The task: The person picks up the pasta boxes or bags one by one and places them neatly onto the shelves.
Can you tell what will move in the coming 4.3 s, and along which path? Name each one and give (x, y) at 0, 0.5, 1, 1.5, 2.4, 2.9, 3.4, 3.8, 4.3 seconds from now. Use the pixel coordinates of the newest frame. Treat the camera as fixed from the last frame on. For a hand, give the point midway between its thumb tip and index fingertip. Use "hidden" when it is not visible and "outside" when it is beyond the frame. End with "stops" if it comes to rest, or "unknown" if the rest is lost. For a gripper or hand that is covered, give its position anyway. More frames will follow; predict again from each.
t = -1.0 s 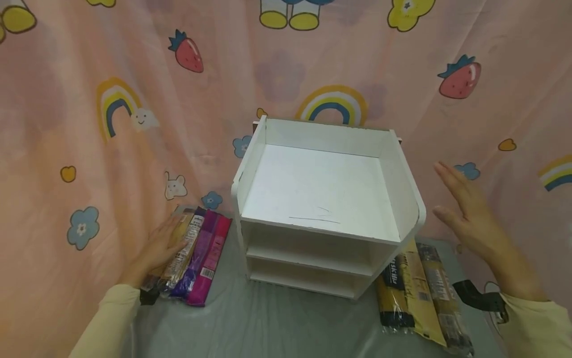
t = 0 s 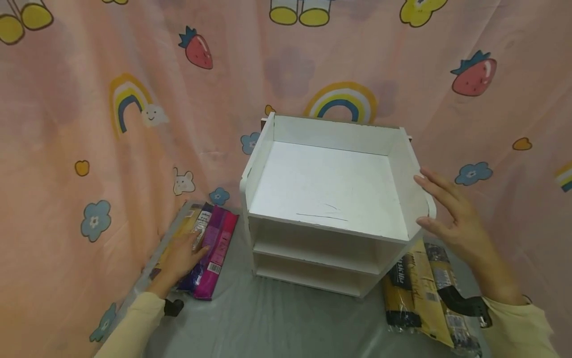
purple and pink pasta bag: (212, 252) (212, 252) (213, 251) (213, 252) (215, 243) (212, 223) (210, 205) (206, 181) (207, 152)
left hand: (214, 237) (223, 248) (224, 250) (226, 250) (223, 237) (219, 218) (215, 201) (211, 177) (212, 145)

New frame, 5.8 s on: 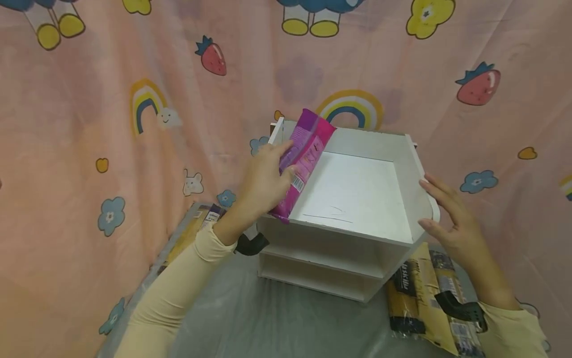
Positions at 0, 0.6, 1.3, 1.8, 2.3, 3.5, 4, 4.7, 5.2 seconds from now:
purple and pink pasta bag: (300, 163) (293, 183) (291, 179) (288, 179) (286, 182) stops
left hand: (304, 154) (308, 176) (311, 210) (312, 204) (305, 197) (229, 202) (220, 216) (210, 242) (212, 247)

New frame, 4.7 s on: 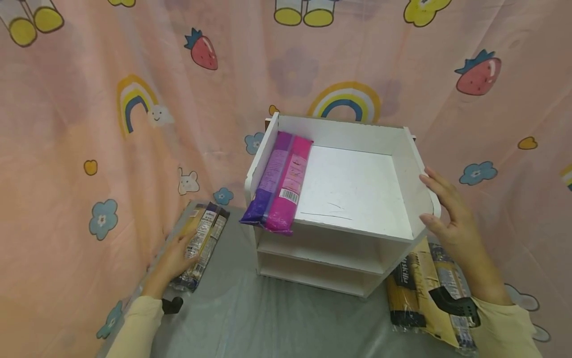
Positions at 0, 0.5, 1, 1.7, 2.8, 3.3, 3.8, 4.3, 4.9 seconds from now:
spaghetti bag with white printed label: (201, 246) (201, 246) (202, 245) (202, 244) (199, 222) (197, 200) (200, 186) (206, 166) (223, 153)
left hand: (208, 241) (210, 247) (211, 250) (209, 246) (207, 219) (204, 198) (208, 183) (212, 166) (223, 152)

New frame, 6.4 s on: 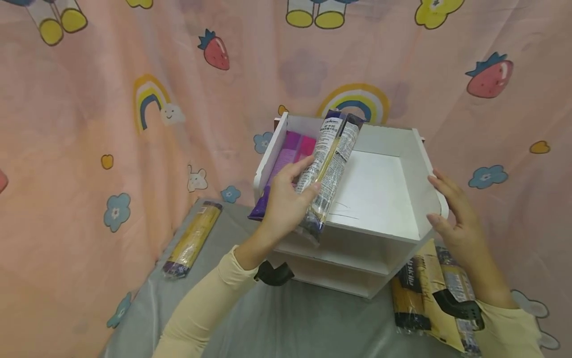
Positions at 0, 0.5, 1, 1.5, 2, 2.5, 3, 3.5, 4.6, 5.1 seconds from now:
spaghetti bag with white printed label: (327, 173) (321, 186) stops
left hand: (325, 171) (325, 165) (335, 194) (329, 204) (329, 208) (318, 210) (268, 199) (234, 208) (202, 231) (202, 243)

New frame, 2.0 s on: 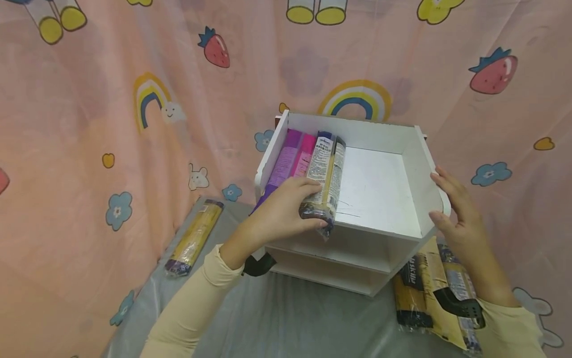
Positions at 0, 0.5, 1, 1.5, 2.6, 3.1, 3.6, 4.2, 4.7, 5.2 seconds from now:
left hand: (331, 206) (320, 208) (269, 197) (235, 206) (203, 229) (203, 241) (202, 246) (201, 249) (200, 248) (200, 237)

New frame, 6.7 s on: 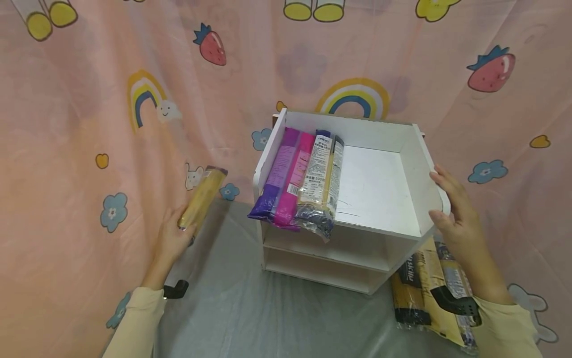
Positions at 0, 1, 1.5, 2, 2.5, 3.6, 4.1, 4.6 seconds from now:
clear yellow spaghetti bag: (200, 204) (211, 166) (216, 147) (225, 132) (245, 116) (321, 137) (335, 155) (345, 176)
left hand: (201, 212) (209, 178) (212, 158) (221, 140) (243, 123) (322, 142) (341, 156) (350, 172)

